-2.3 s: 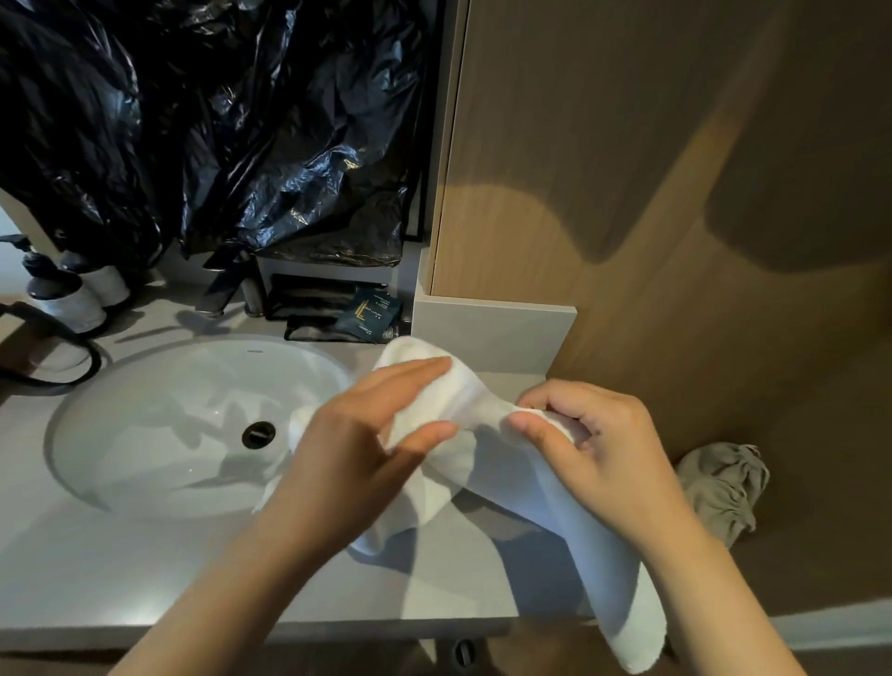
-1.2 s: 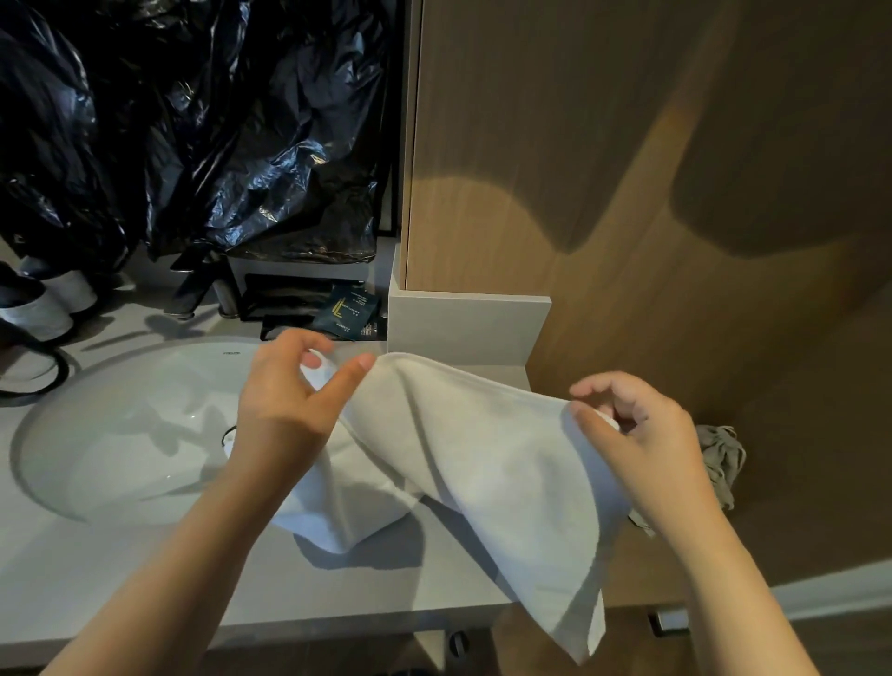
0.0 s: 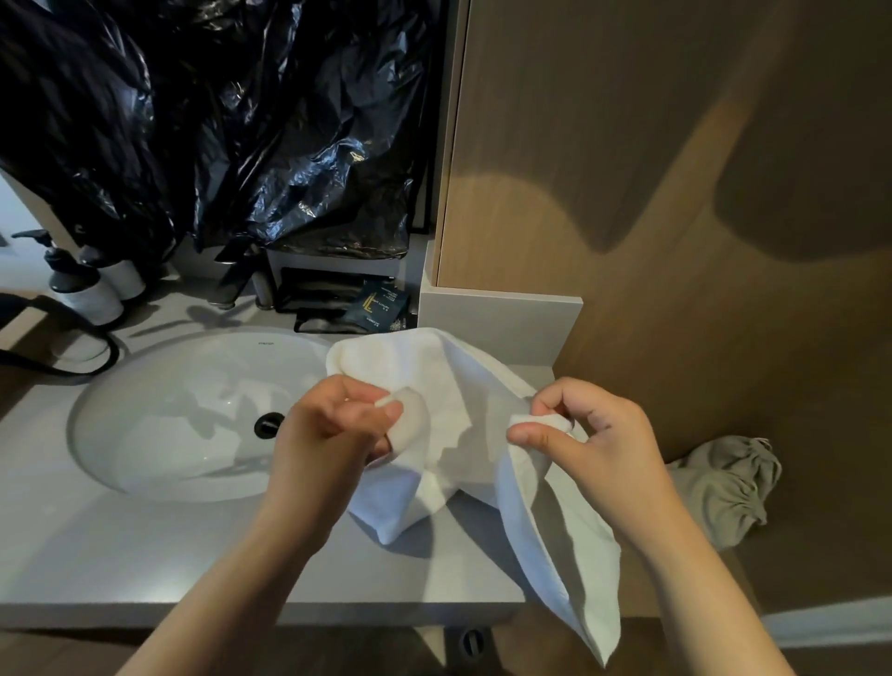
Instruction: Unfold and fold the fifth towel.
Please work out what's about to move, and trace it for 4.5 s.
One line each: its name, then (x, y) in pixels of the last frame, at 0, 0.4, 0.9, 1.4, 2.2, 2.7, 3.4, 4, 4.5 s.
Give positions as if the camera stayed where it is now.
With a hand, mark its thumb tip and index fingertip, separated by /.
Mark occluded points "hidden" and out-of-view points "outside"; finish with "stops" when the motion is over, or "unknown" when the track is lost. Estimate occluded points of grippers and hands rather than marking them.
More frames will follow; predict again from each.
white towel: (460, 432) (529, 411) (509, 455) (513, 461) (468, 249) (462, 300) (440, 351) (510, 249) (503, 238)
left hand: (389, 405)/(386, 410) (490, 299)/(480, 290) (474, 346)/(482, 331) (474, 349)/(491, 320) (465, 13)/outside (381, 33)/outside (337, 114)/(354, 90) (274, 20)/outside (256, 23)/outside
right hand: (511, 421)/(527, 424) (543, 307)/(550, 317) (498, 332)/(508, 342) (490, 325)/(504, 342) (532, 126)/(531, 179) (551, 281)/(564, 302) (581, 354)/(594, 369) (775, 117)/(800, 166) (783, 89)/(829, 115)

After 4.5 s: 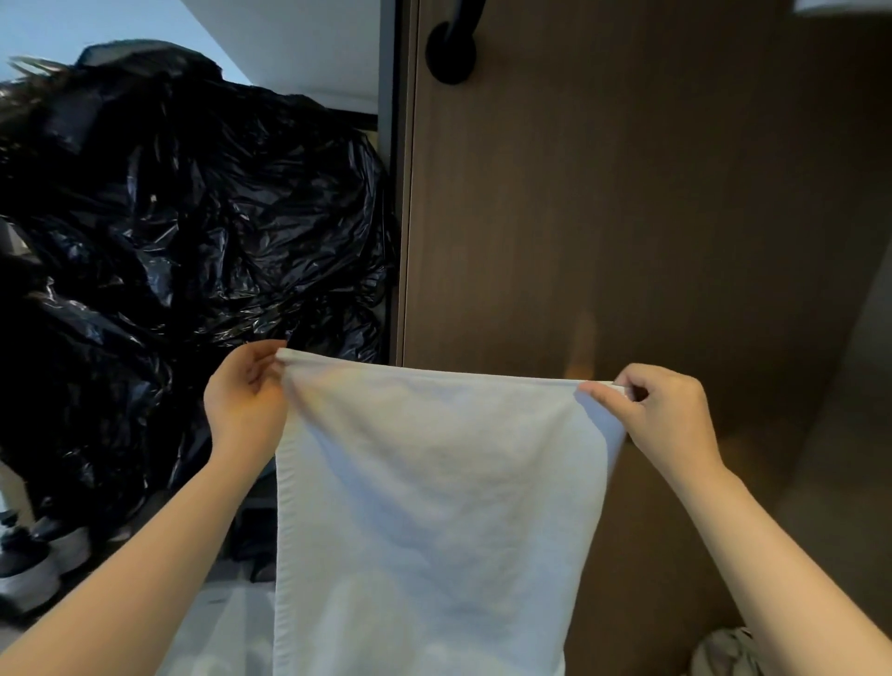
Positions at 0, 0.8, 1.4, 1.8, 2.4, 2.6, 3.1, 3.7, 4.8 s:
white towel: (435, 516) (437, 551) (447, 659) (438, 675) outside outside outside outside outside
left hand: (271, 370)/(283, 346) (295, 418)/(310, 402) (282, 429)/(292, 417) (299, 528)/(310, 519) (351, 554)/(354, 543) (416, 618)/(423, 608) outside outside outside
right hand: (585, 386)/(615, 397) (580, 427)/(591, 452) (639, 439)/(644, 471) (553, 512)/(561, 522) (543, 564)/(547, 556) (552, 605)/(554, 599) outside outside outside

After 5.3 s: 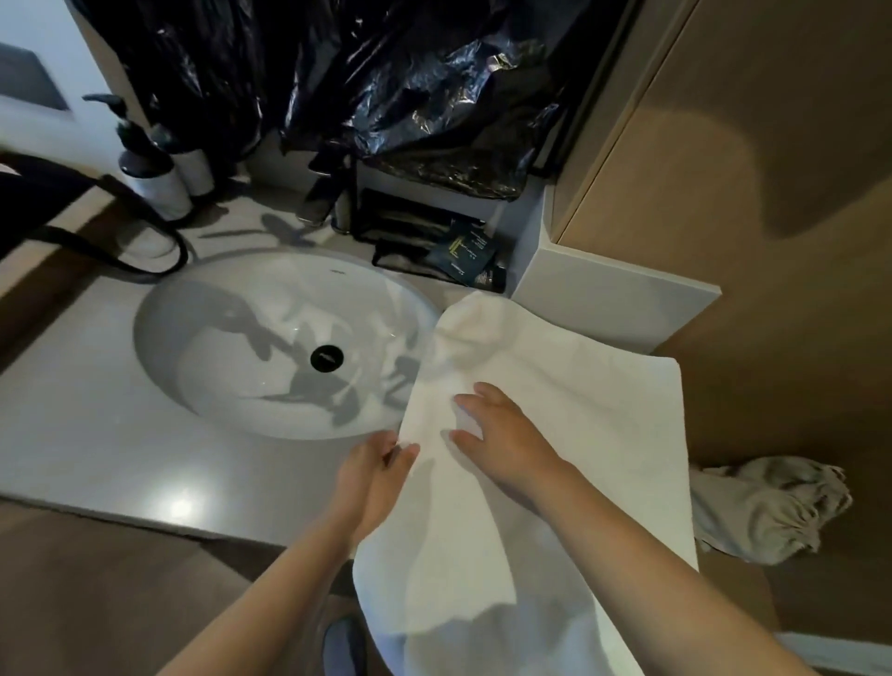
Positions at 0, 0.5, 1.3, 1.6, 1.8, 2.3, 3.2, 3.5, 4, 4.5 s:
white towel: (530, 495) (555, 459) (573, 472) (564, 475) (564, 474) (560, 460) (669, 489) (714, 537) (849, 599) outside
left hand: (412, 444)/(394, 471) (446, 421)/(429, 446) (471, 457)/(463, 473) (454, 461)/(452, 487) (459, 453)/(457, 481) (457, 438)/(458, 475) (483, 391)/(443, 429) (499, 400)/(468, 430) (638, 372)/(571, 401) (632, 406)/(555, 423)
right hand: (452, 428)/(453, 394) (492, 431)/(484, 402) (538, 373)/(526, 366) (514, 345)/(523, 350) (513, 345)/(524, 352) (510, 336)/(517, 331) (770, 255)/(770, 248) (854, 270)/(839, 274) outside outside

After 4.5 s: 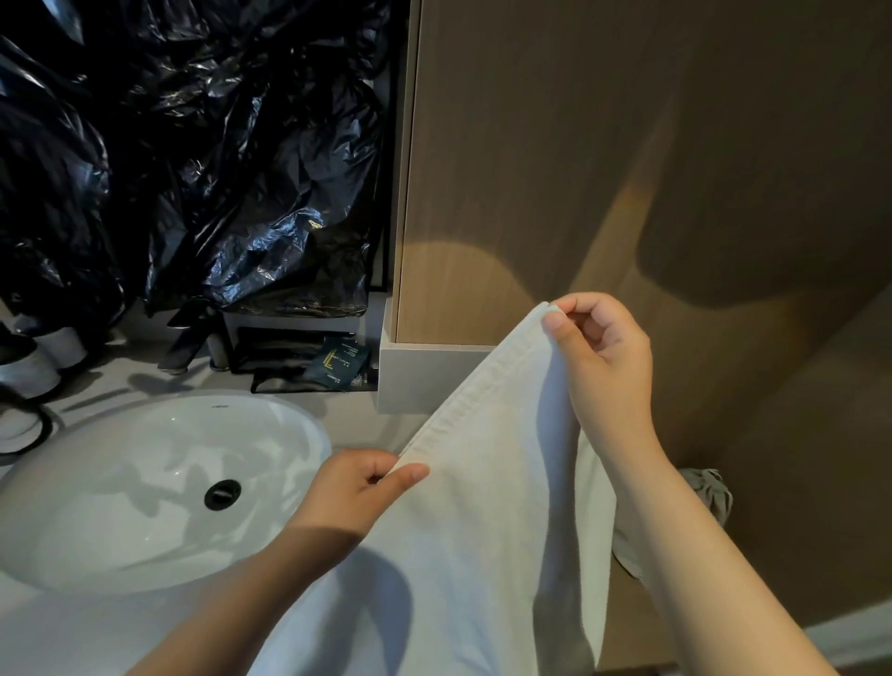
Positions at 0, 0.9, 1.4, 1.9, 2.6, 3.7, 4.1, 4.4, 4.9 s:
white towel: (467, 530) (447, 482) (416, 516) (367, 595) (461, 549) (387, 553) (389, 572) (391, 576) (400, 565)
left hand: (424, 464)/(366, 495) (389, 386)/(381, 393) (364, 387)/(327, 427) (355, 493)/(268, 457) (441, 425)/(425, 436) (329, 470)/(297, 488) (326, 454)/(302, 454) (288, 519)/(258, 530) (244, 651)/outside
right hand: (550, 308)/(548, 305) (700, 256)/(688, 235) (716, 275)/(699, 259) (745, 379)/(725, 369) (621, 426)/(620, 425) (441, 466)/(445, 450) (440, 468)/(455, 443) (442, 460)/(454, 436) (363, 553)/(384, 496)

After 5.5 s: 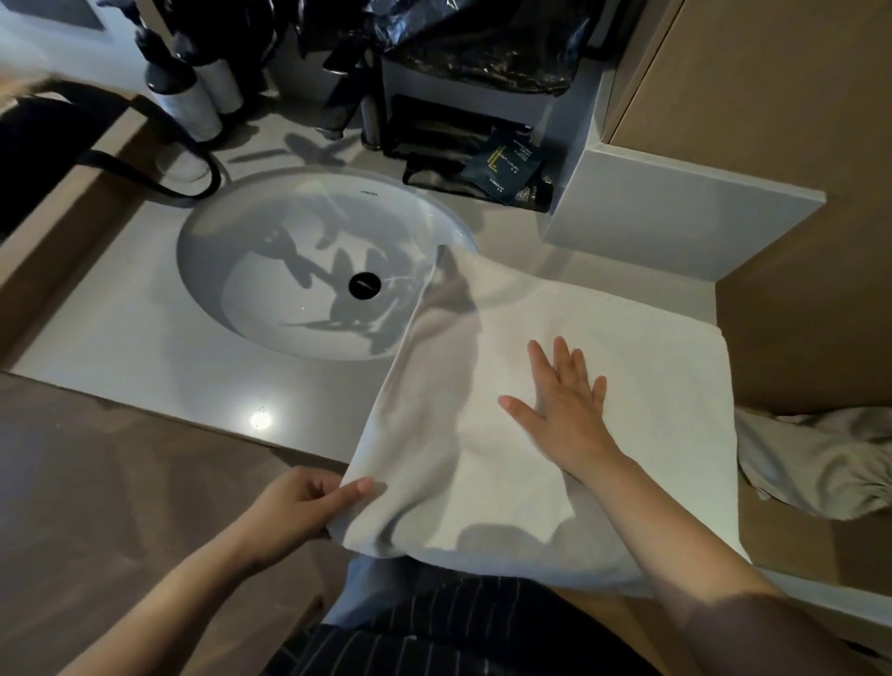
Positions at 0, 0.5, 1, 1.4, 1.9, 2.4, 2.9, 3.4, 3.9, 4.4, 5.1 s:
white towel: (544, 432) (534, 416) (522, 407) (514, 399) (511, 389) (515, 381) (508, 363) (486, 363) (476, 367) (464, 351) (507, 401)
left hand: (379, 480)/(332, 525) (355, 444)/(324, 451) (411, 318)/(409, 320) (424, 289)/(412, 319) (422, 299)/(424, 316) (441, 289)/(433, 306) (430, 275)/(409, 302) (404, 294)/(402, 297) (375, 304)/(369, 317) (356, 230)/(335, 224) (390, 338)/(379, 334)
right hand: (506, 392)/(535, 340) (513, 389)/(537, 340) (521, 340)/(534, 307) (511, 282)/(521, 280) (524, 261)/(530, 269) (515, 259)/(528, 263) (526, 200)/(529, 209) (464, 209)/(463, 213) (427, 252)/(416, 246) (480, 162)/(493, 165) (564, 221)/(558, 215)

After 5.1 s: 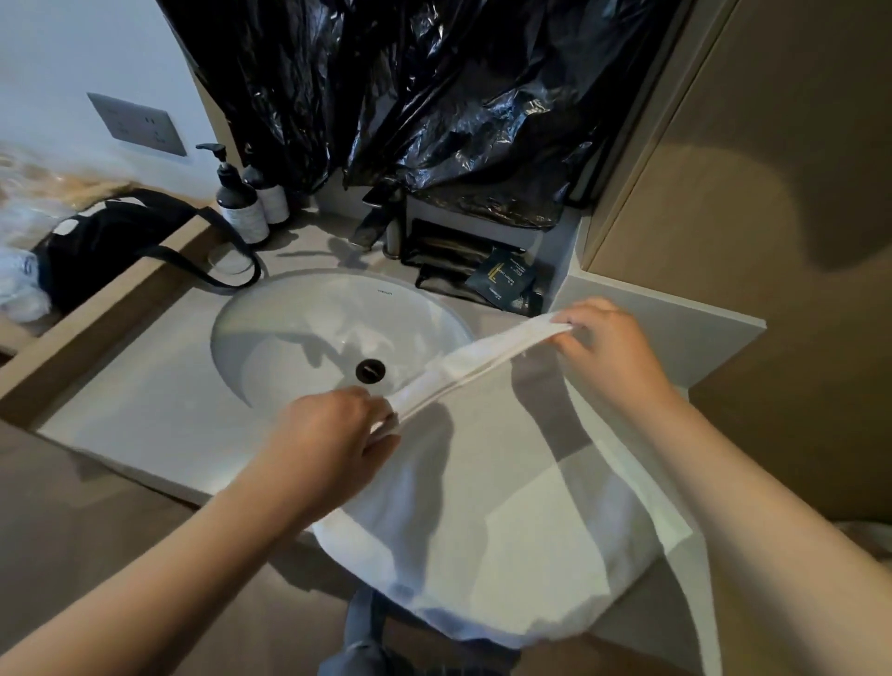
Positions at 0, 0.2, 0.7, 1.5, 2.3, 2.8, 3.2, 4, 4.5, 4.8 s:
white towel: (502, 488) (499, 498) (495, 513) (539, 492) (557, 446) (561, 451) (572, 449) (562, 455) (564, 455) (570, 458)
left hand: (402, 422)/(391, 418) (437, 500)/(425, 497) (424, 496)/(413, 490) (478, 395)/(473, 375) (472, 436)/(484, 404) (464, 412)/(487, 411) (478, 411)/(495, 407) (503, 497)/(517, 460) (495, 492)/(516, 469) (485, 484)/(490, 480)
right hand: (552, 333)/(547, 327) (591, 430)/(581, 418) (578, 460)/(597, 472) (616, 401)/(626, 384) (614, 494)/(611, 444) (671, 499)/(661, 471) (733, 490)/(722, 471) (681, 557)/(706, 580) (700, 580)/(719, 608) (713, 529)/(713, 545)

